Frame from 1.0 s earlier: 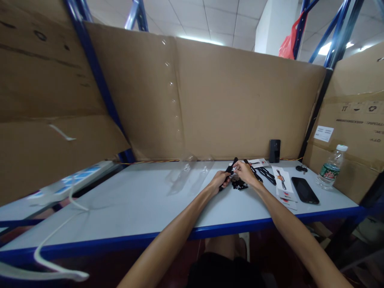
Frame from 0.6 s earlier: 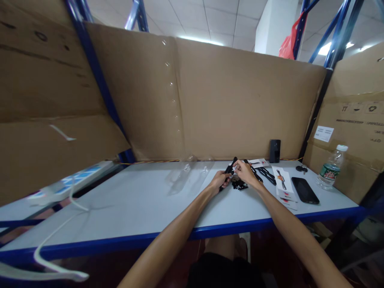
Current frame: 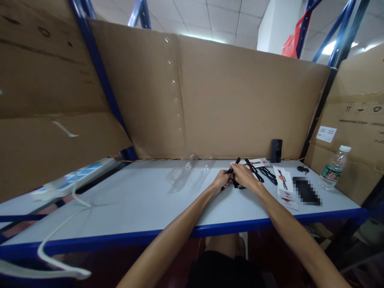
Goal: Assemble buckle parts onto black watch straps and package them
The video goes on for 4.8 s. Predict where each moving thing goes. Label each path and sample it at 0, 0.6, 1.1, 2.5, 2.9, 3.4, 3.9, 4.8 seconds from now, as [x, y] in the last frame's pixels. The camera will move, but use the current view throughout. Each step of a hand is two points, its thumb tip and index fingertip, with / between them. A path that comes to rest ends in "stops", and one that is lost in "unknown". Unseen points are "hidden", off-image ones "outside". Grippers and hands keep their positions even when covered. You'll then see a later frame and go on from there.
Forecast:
right hand: [237, 173]/[230, 171] [234, 171]/[230, 173] [233, 171]/[231, 172] [233, 170]/[232, 171] [234, 169]/[234, 171] [234, 171]/[230, 171] [231, 167]/[237, 172] [234, 173]/[232, 173]

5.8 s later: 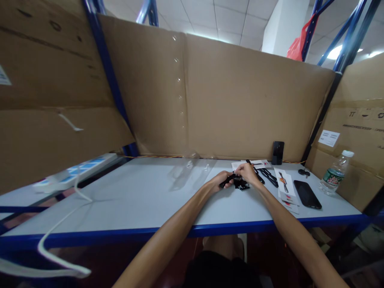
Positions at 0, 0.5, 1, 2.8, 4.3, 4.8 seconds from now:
black watch with strap: [232, 177] [232, 175] [231, 176] [231, 168] stops

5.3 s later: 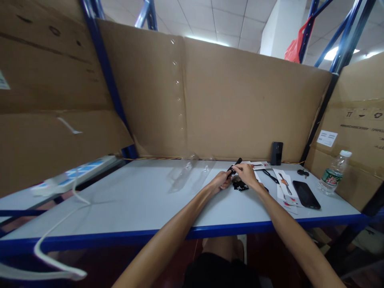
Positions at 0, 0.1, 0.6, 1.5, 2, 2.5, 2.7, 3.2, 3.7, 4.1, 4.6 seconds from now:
black watch with strap: [232, 170] [232, 170] [232, 171] [231, 168] [232, 170] [232, 170] [232, 170] [233, 168] [233, 162] stops
right hand: [234, 167]/[233, 172] [235, 167]/[235, 173] [235, 167]/[236, 173] [238, 169]/[236, 172] [235, 170]/[231, 170] [237, 169]/[234, 170] [236, 169]/[236, 171] [236, 169]/[235, 171] [239, 159]/[237, 166] stops

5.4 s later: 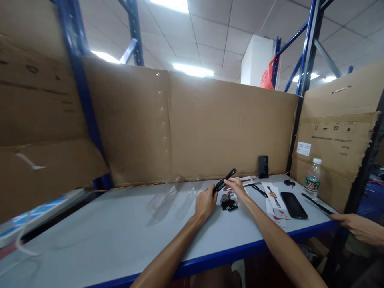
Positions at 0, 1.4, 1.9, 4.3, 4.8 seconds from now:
black watch with strap: [220, 185] [216, 183] [216, 183] [209, 183] [208, 180]
left hand: [216, 192]/[216, 192] [215, 190]/[211, 195] [216, 190]/[213, 195] [210, 185]/[208, 193] [211, 180]/[212, 189]
right hand: [224, 180]/[223, 184] [254, 168]/[241, 168] [250, 169]/[238, 171] unknown

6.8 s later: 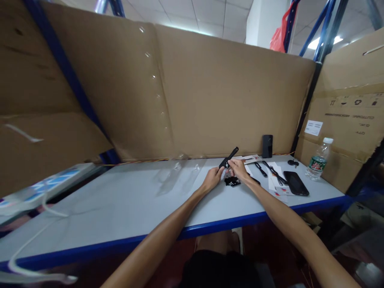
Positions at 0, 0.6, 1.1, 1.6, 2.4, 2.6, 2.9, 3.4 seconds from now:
black watch with strap: [226, 162] [226, 163] [225, 161] [226, 161] [215, 154] [217, 153] [223, 156] [216, 171]
clear plastic packaging tray: [194, 171] [194, 171] [194, 171] [194, 171] [194, 171] [194, 171] [194, 171] [190, 162]
left hand: [225, 167]/[221, 176] [225, 167]/[221, 176] [225, 166]/[221, 175] [224, 167]/[222, 169] [216, 157]/[223, 162] [218, 158]/[226, 162] [208, 156]/[208, 158] [185, 169]/[188, 166]
right hand: [227, 159]/[228, 166] [228, 158]/[229, 166] [229, 157]/[228, 165] [227, 162]/[226, 168] [216, 167]/[217, 172] [214, 168]/[216, 171] [218, 167]/[221, 170] [217, 176]/[220, 181]

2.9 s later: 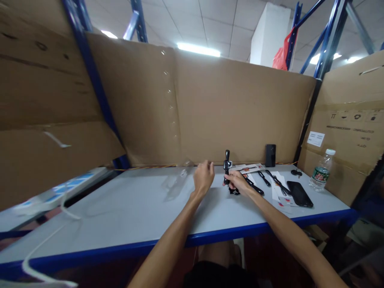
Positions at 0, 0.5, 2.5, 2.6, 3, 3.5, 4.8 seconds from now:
black watch with strap: [227, 165] [220, 179] [209, 173] [210, 172] [220, 164] hidden [205, 179]
clear plastic packaging tray: [198, 179] [195, 170] [209, 176] [210, 175] [214, 176] [213, 180] [203, 180]
left hand: [213, 165]/[212, 166] [190, 177]/[192, 174] [203, 168]/[213, 166] [203, 166]/[214, 166] [206, 166]/[214, 165] [215, 168]/[224, 170] [207, 174]/[207, 172]
right hand: [222, 175]/[225, 179] [220, 184]/[224, 189] [215, 186]/[210, 175] [213, 187]/[208, 177] [223, 165]/[223, 167] unknown

